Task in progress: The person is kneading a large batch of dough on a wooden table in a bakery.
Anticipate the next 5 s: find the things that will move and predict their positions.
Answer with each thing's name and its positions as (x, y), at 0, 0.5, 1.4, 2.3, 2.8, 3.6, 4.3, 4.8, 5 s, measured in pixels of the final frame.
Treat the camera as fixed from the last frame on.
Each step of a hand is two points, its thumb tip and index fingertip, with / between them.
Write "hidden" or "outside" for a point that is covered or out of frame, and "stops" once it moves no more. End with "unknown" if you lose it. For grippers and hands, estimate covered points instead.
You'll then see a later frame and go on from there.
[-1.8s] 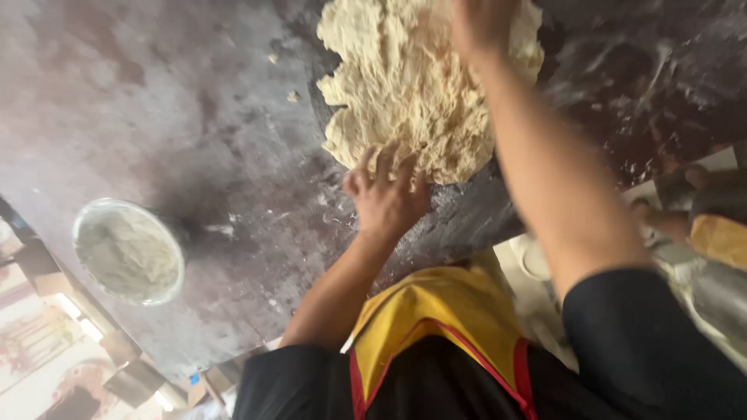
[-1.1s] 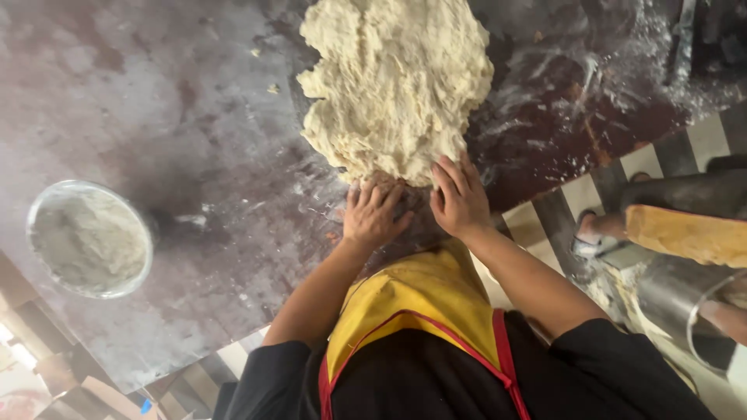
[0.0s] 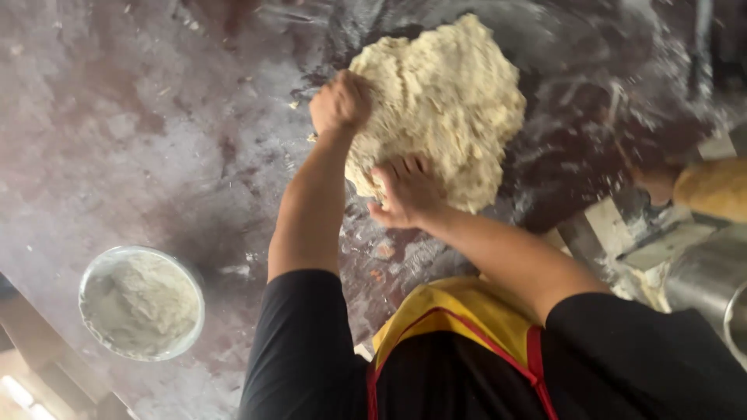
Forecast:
large mass of pale dough: (434, 117) (411, 87) (405, 96) (386, 75) (407, 101) (417, 102) (392, 122) (397, 104) (370, 100)
left hand: (354, 75)/(350, 87) (352, 147)/(341, 123) (361, 169)/(368, 152) (393, 107)/(394, 52) (390, 150)/(396, 111) (403, 141)/(377, 120) (347, 96)/(343, 89) (361, 70)/(370, 81) (394, 155)/(372, 120)
right hand: (373, 204)/(376, 167) (397, 218)/(385, 196) (419, 196)/(414, 147) (401, 132)/(404, 117) (409, 131)/(409, 111) (404, 206)/(400, 192) (433, 208)/(435, 202) (423, 185)/(428, 185) (414, 140)/(425, 151)

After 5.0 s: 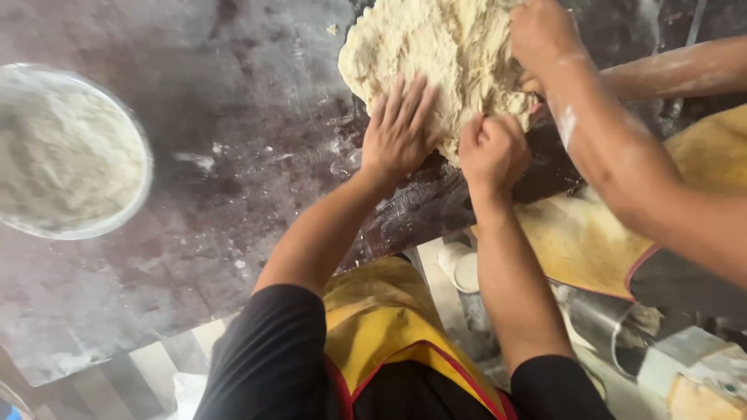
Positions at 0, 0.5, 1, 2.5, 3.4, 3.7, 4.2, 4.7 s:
large mass of pale dough: (441, 61) (440, 58) (455, 67) (451, 50) (473, 45) (475, 49) (455, 54) (476, 24)
left hand: (443, 132)/(432, 85) (377, 177)/(393, 159) (378, 107)/(385, 69) (391, 130)/(417, 90) (443, 77)/(394, 20) (407, 56)/outside (407, 60)/(400, 23) (397, 100)/(380, 71)
right hand: (468, 124)/(474, 140) (463, 115)/(466, 117) (466, 151)/(480, 140) (395, 151)/(400, 128) outside outside (493, 88)/(499, 68) (421, 44)/(460, 8)

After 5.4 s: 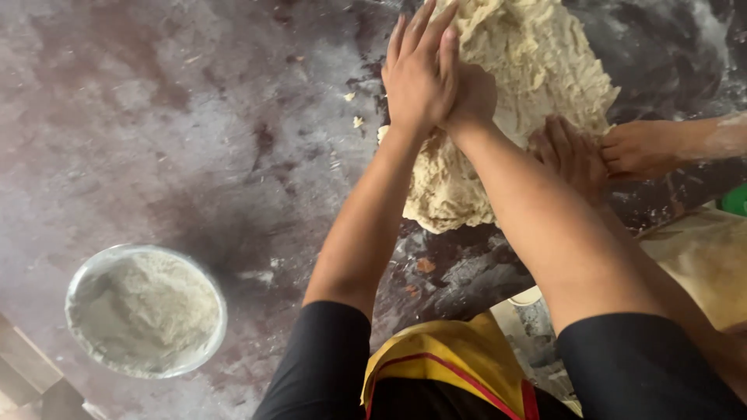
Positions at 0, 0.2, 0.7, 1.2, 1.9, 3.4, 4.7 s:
large mass of pale dough: (496, 105) (498, 109) (475, 108) (475, 112) (490, 96) (491, 76) (477, 97)
left hand: (450, 35)/(446, 6) (449, 36)/(448, 13) (424, 82)/(421, 41) (403, 200)/(393, 166) (407, 160)/(406, 145) (462, 167)/(469, 113) (456, 171)/(431, 147)
right hand: (428, 82)/(444, 91) (421, 100)/(438, 92) (410, 136)/(427, 110) (416, 161)/(424, 125) (418, 100)/(423, 89) (468, 138)/(470, 120) (467, 160)/(489, 129)

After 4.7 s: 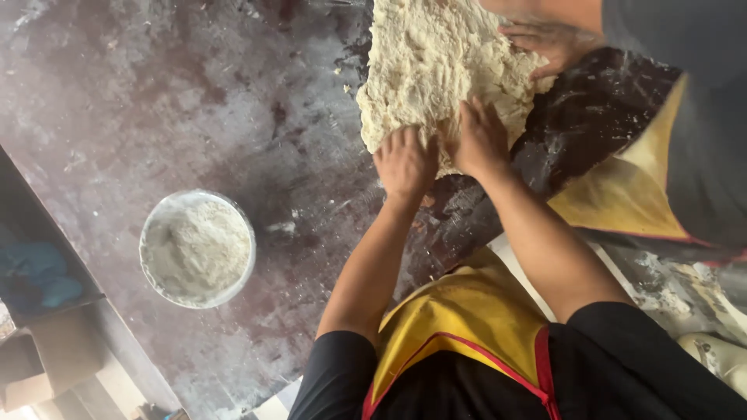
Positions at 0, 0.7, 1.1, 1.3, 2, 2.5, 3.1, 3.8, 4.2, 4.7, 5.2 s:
large mass of pale dough: (446, 72) (447, 94) (464, 69) (472, 59) (441, 63) (428, 64) (437, 49) (451, 72) (465, 72) (473, 59) (468, 55)
left hand: (437, 136)/(414, 123) (411, 93)/(392, 79) (421, 75)/(391, 64) (403, 70)/(374, 40) (360, 25)/(348, 32) (364, 4)/(340, 5) outside/(332, 3) (394, 116)/(342, 112) (446, 171)/(393, 144) (429, 134)/(426, 131) (419, 129)/(418, 124)
right hand: (451, 132)/(466, 103) (451, 150)/(467, 132) (443, 142)/(456, 130) (450, 148)/(463, 129) outside outside (437, 48)/(433, 12) (459, 88)/(471, 37) (450, 118)/(482, 68) (454, 175)/(463, 89) (441, 160)/(464, 83)

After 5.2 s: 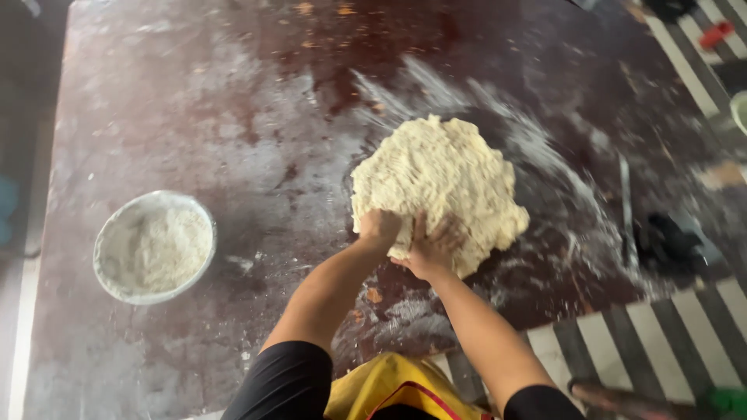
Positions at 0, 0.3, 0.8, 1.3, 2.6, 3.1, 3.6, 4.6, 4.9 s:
left hand: (386, 232)/(387, 228) (377, 240)/(379, 221) (380, 221)/(379, 214) (385, 224)/(383, 220) (397, 255)/(408, 228) (401, 243)/(407, 233) (396, 269)/(403, 251) (430, 229)/(442, 192) (421, 261)/(427, 225)
right hand: (392, 260)/(427, 209) (398, 253)/(420, 215) (407, 248)/(411, 229) (411, 232)/(413, 227) (402, 275)/(418, 250) (406, 261)/(420, 266) (416, 266)/(418, 247) (428, 226)/(440, 213) (421, 266)/(435, 229)

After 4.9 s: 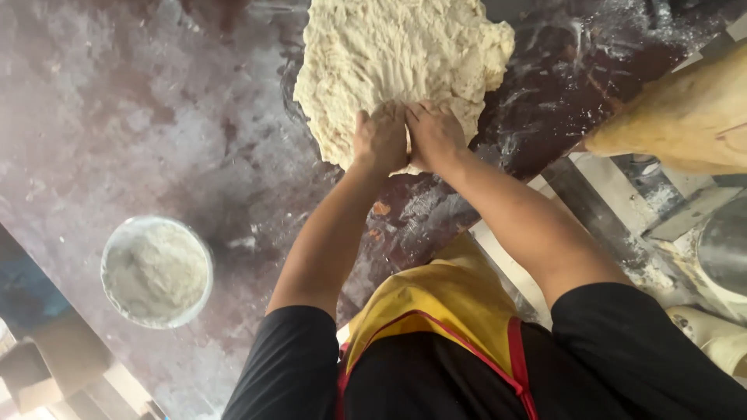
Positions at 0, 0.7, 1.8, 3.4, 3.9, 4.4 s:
large mass of pale dough: (397, 72) (394, 92) (391, 68) (374, 56) (369, 54) (425, 67)
left hand: (407, 154)/(396, 109) (373, 184)/(377, 181) (360, 70)/(357, 51) (327, 17)/(335, 41) (350, 103)/(339, 79) (325, 127)/(326, 111)
right hand: (410, 157)/(407, 108) (429, 208)/(419, 166) (375, 89)/(371, 50) (356, 98)/(356, 85) unknown

